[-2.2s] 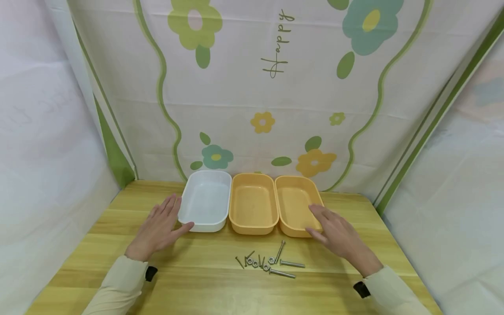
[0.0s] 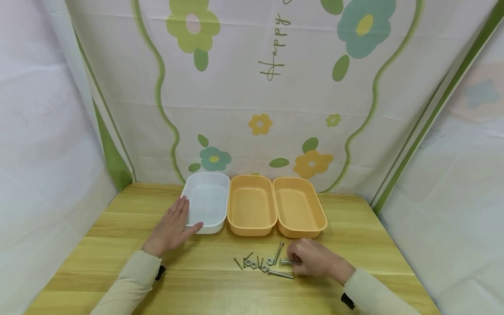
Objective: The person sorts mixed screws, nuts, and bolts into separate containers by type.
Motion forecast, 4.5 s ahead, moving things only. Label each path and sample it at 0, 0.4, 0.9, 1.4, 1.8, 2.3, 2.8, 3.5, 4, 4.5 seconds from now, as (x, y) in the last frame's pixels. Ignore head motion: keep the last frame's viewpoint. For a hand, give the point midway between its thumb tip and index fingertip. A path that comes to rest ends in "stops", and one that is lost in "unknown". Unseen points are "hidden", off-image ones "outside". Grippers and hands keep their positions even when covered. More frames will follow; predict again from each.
long silver bolt: (291, 262) (286, 249) (268, 228) (243, 212) (222, 206) (209, 204) (213, 197) stops
right hand: (296, 267) (292, 253) (275, 231) (250, 214) (228, 208) (213, 208) (221, 197) (258, 204) (279, 234) (282, 265)

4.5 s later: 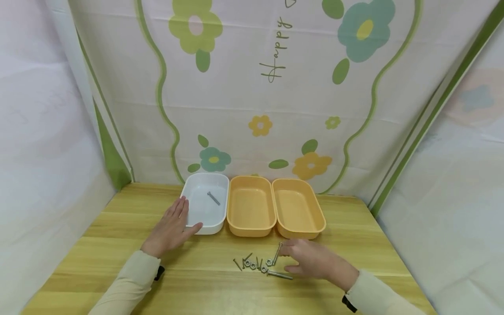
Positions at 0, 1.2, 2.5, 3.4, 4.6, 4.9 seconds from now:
long silver bolt: (280, 275) (278, 276) (279, 250) (241, 215) (207, 206) (216, 202)
right hand: (282, 266) (283, 283) (287, 254) (248, 218) (210, 209) (209, 201)

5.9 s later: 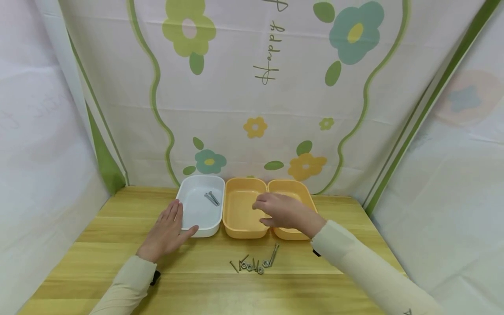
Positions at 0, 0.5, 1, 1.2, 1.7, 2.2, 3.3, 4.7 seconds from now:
long silver bolt: (273, 255) (273, 255) (273, 256) (273, 256) (280, 262) (279, 256) (234, 211) (200, 215)
right hand: (257, 218) (272, 249) (274, 256) (276, 258) (286, 263) (289, 259) (243, 213) (202, 206)

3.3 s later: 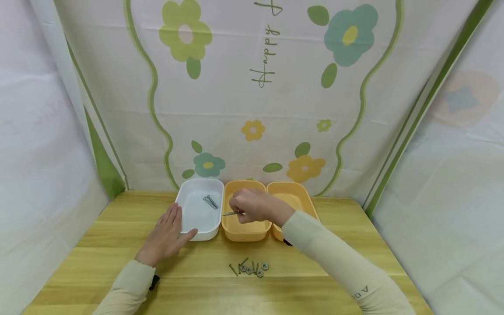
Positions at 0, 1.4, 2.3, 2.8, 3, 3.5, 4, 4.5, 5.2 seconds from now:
long silver bolt: (232, 214) (199, 217) (188, 203) stops
right hand: (241, 215) (201, 209) (237, 200) (260, 225) (265, 240) (268, 260) (268, 268) (264, 272) (267, 273)

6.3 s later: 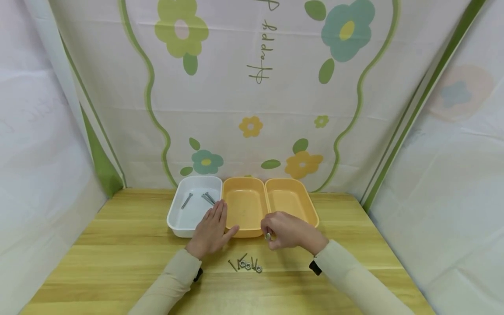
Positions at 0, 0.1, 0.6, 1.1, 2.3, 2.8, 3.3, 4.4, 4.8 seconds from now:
silver hex nut: (268, 236) (266, 231) (258, 213) (253, 206) (244, 205) stops
right hand: (269, 242) (267, 238) (258, 217) (252, 209) (260, 204) (261, 227) (260, 256) (261, 277) (263, 271)

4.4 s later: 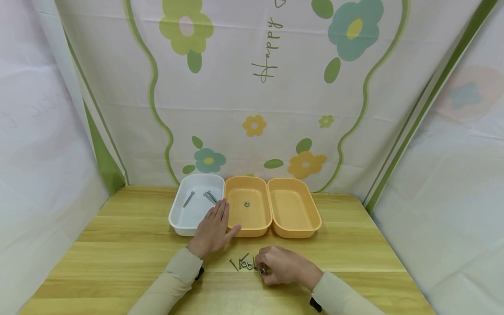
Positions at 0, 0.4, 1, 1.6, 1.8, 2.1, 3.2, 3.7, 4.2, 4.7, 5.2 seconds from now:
silver hex nut: (262, 270) (266, 264) (267, 240) (260, 215) (259, 211) (256, 207) (246, 216) stops
right hand: (262, 278) (265, 272) (268, 246) (261, 220) (259, 215) (256, 210) (251, 212) (250, 238) (249, 263) (248, 271) (249, 271)

